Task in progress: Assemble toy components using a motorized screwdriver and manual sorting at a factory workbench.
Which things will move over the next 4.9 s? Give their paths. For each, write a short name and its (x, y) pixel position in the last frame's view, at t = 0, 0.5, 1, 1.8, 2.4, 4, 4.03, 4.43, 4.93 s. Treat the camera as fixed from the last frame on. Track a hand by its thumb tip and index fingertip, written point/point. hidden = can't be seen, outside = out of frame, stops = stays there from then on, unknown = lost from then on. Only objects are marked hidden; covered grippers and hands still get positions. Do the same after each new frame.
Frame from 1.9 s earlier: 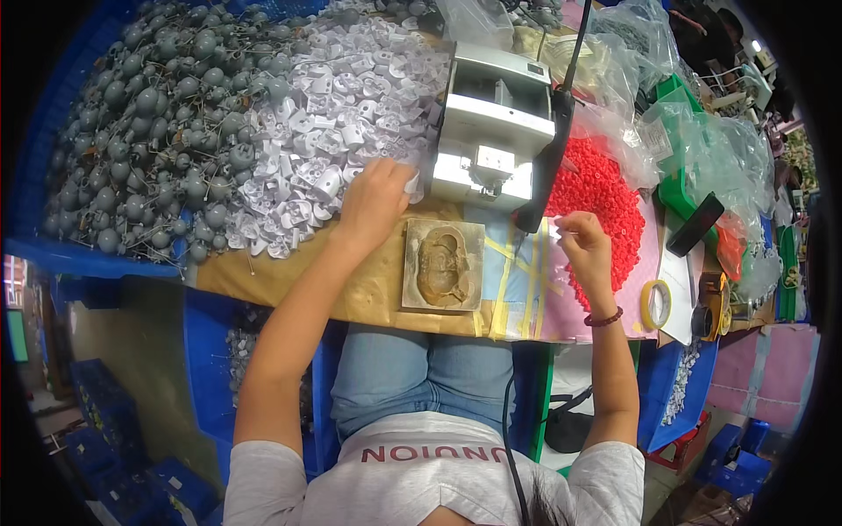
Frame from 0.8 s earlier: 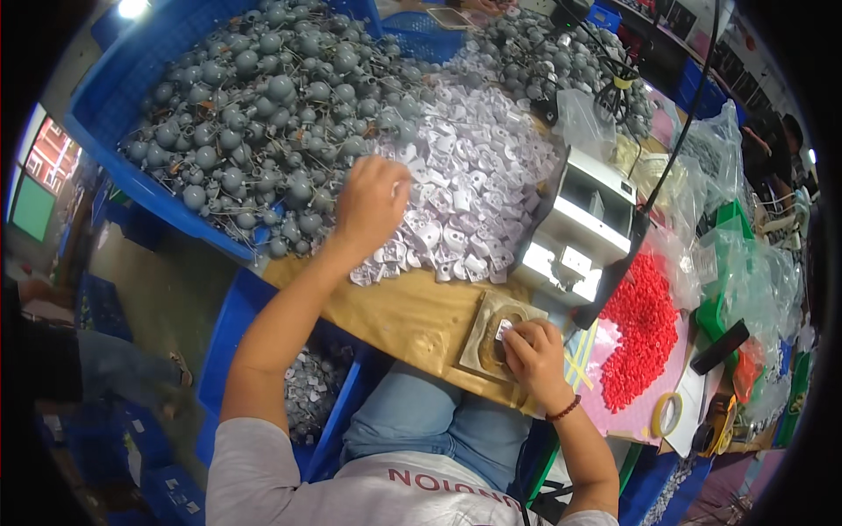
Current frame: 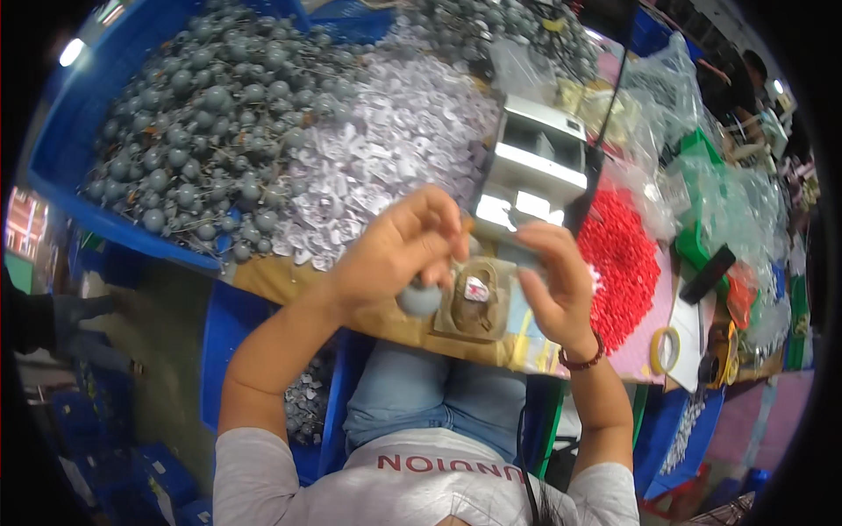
black electric screwdriver: (583, 195) (583, 195) (583, 195) (583, 195) (583, 195) (568, 161) (570, 172) (558, 219) (558, 288)
grey ball with wires: (420, 296) (442, 325) (480, 314) (532, 297) (484, 279) (478, 276) (478, 277) hidden hidden
left hand: (453, 235)/(450, 227) (454, 334)/(455, 314) (447, 325)/(456, 307) (455, 314)/(475, 291) (459, 313)/(472, 294) (474, 297)/(479, 275) stops
right hand: (517, 274)/(522, 239) (497, 309)/(490, 299) (489, 316)/(480, 296) (523, 296)/(531, 277) (486, 292)/(490, 262) (524, 173)/(544, 161) (522, 184)/(539, 168) (495, 241)/(517, 214) (489, 287)/(500, 265)

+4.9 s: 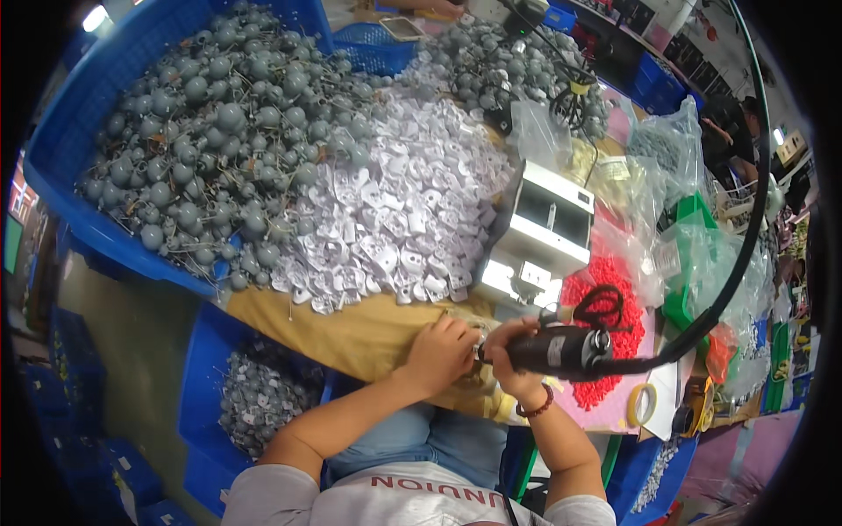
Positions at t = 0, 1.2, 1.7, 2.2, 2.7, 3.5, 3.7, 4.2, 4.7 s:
black electric screwdriver: (550, 352) (577, 269) stops
grey ball with wires: hidden (479, 345) (480, 341) (348, 383) hidden hidden hidden hidden hidden
white plastic toy shell: hidden hidden hidden hidden hidden (486, 357) (512, 376) (735, 341) hidden
white plastic toy shell: hidden hidden hidden hidden hidden hidden hidden (447, 279) (465, 354)
left hand: (467, 354)/(475, 338) (468, 358)/(474, 340) (469, 355)/(475, 337) (348, 391)/(366, 371) (440, 278)/(441, 260) (478, 373)/(487, 352) (495, 379)/(509, 351) (434, 285)/(444, 266) (447, 361)/(462, 345)
right hand: (485, 347)/(498, 328) (490, 342)/(489, 334) (508, 305)/(498, 306) (565, 332)/(558, 328) (578, 322)/(578, 310) (564, 337)/(559, 332) (535, 354)/(523, 357) (753, 336)/(745, 330) (662, 314)/(661, 303)

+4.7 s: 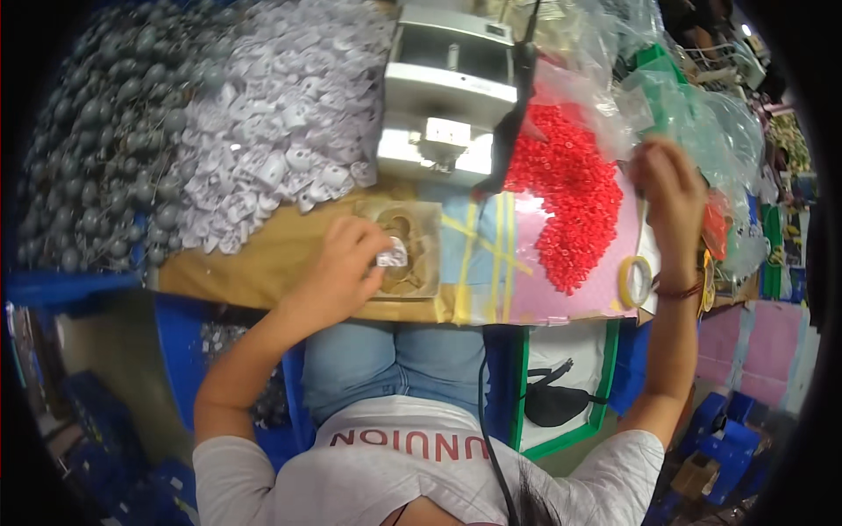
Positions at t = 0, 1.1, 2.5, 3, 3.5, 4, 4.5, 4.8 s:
white plastic toy shell: (391, 252) (400, 239) (397, 239) (398, 236) (401, 239) (400, 238) (399, 240) (406, 240)
grey ball with wires: hidden hidden (376, 278) (429, 258) (476, 241) (422, 232) (407, 222) (401, 224)
left hand: (371, 265)/(382, 243) (220, 88)/(221, 59) (388, 296)/(393, 285) (380, 274)/(395, 245) (384, 269)/(395, 242) (383, 270)/(396, 246) (392, 257)/(396, 230) (397, 250)/(401, 220)
right hand: (643, 169)/(639, 155) (415, 250)/(409, 237) (417, 263)/(403, 244) (431, 267)/(414, 246) (468, 241)/(465, 222) (427, 240)/(430, 227) (400, 236)/(421, 204) (506, 151)/(529, 124)

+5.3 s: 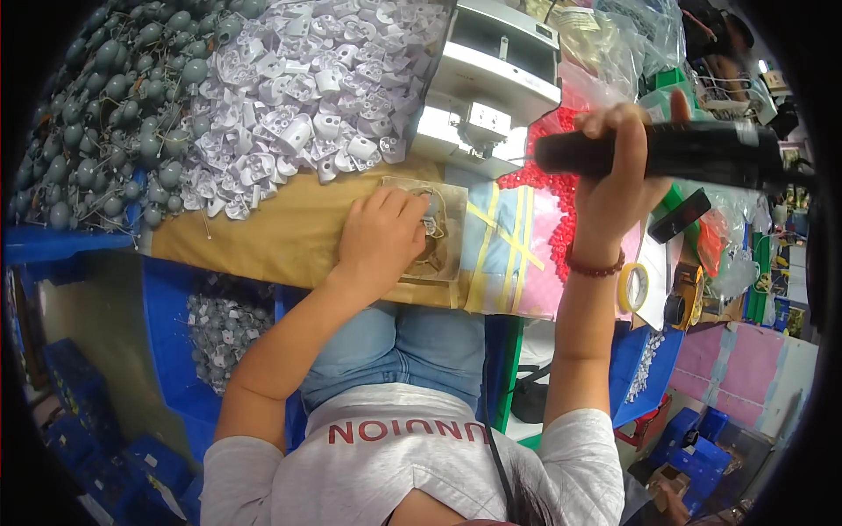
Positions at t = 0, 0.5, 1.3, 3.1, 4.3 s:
black electric screwdriver: (658, 153) (537, 71) (545, 188) (545, 133) (545, 133)
left hand: (417, 228)/(426, 203) (421, 230)/(427, 203) (417, 228)/(427, 201) (259, 334)/(269, 318) (432, 223)/(417, 180)
right hand: (615, 112)/(652, 89) (482, 74)/(509, 60) (434, 202)/(447, 183) (544, 204)/(542, 197) (497, 232)/(494, 220)

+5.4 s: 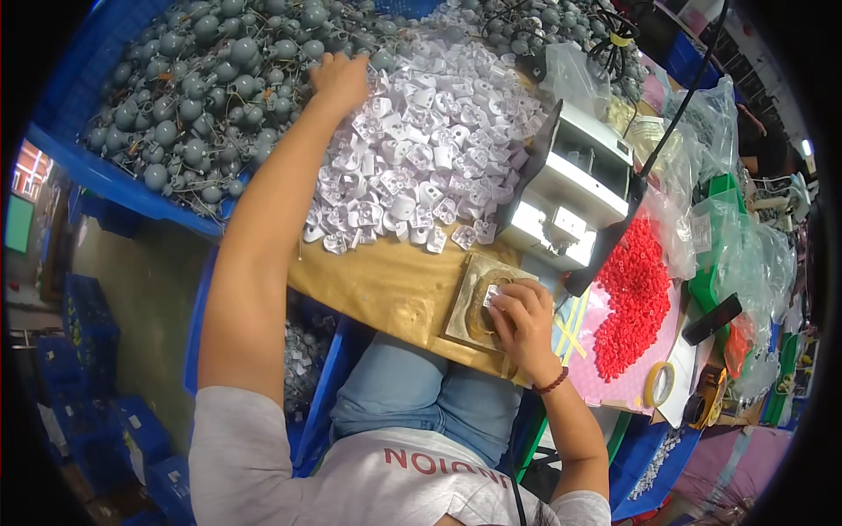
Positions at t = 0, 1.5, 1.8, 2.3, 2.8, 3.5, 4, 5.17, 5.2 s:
black electric screwdriver: (608, 237) (608, 237) (608, 237) (608, 237) (608, 237) (622, 236) (636, 174) (604, 254) (602, 256)
grey ball with wires: hidden (468, 317) (492, 305) (530, 284) (502, 285) (503, 285) (503, 285) hidden hidden
left hand: (359, 87)/(360, 61) (469, 328)/(480, 302) (469, 321)/(493, 297) (471, 324)/(493, 300) (475, 318)/(486, 304) (490, 304)/(500, 283) stops
right hand: (500, 311)/(502, 297) (503, 323)/(498, 303) (514, 325)/(507, 304) (524, 296)/(531, 274) (496, 296)/(517, 285) (613, 236)/(633, 228) (600, 168)/(617, 152) (527, 267)/(553, 240) (527, 269)/(551, 243)

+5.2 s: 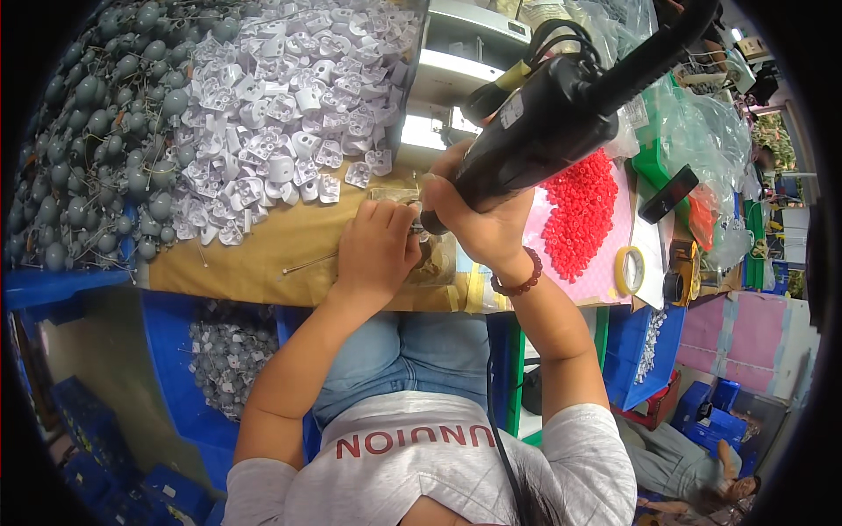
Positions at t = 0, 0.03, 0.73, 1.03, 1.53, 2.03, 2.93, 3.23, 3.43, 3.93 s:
black electric screwdriver: (520, 145) (519, 147) (536, 149) (536, 149) (532, 157) (518, 200) (558, 137) (525, 117) stops
right hand: (426, 186)/(447, 144) (426, 188)/(446, 149) (438, 188)/(469, 120) (443, 181)/(470, 124) (433, 192)/(459, 146) (422, 215)/(437, 175) (533, 142)/(550, 131) (443, 204)/(444, 185) (417, 189)/(411, 189) (431, 171)/(422, 175)

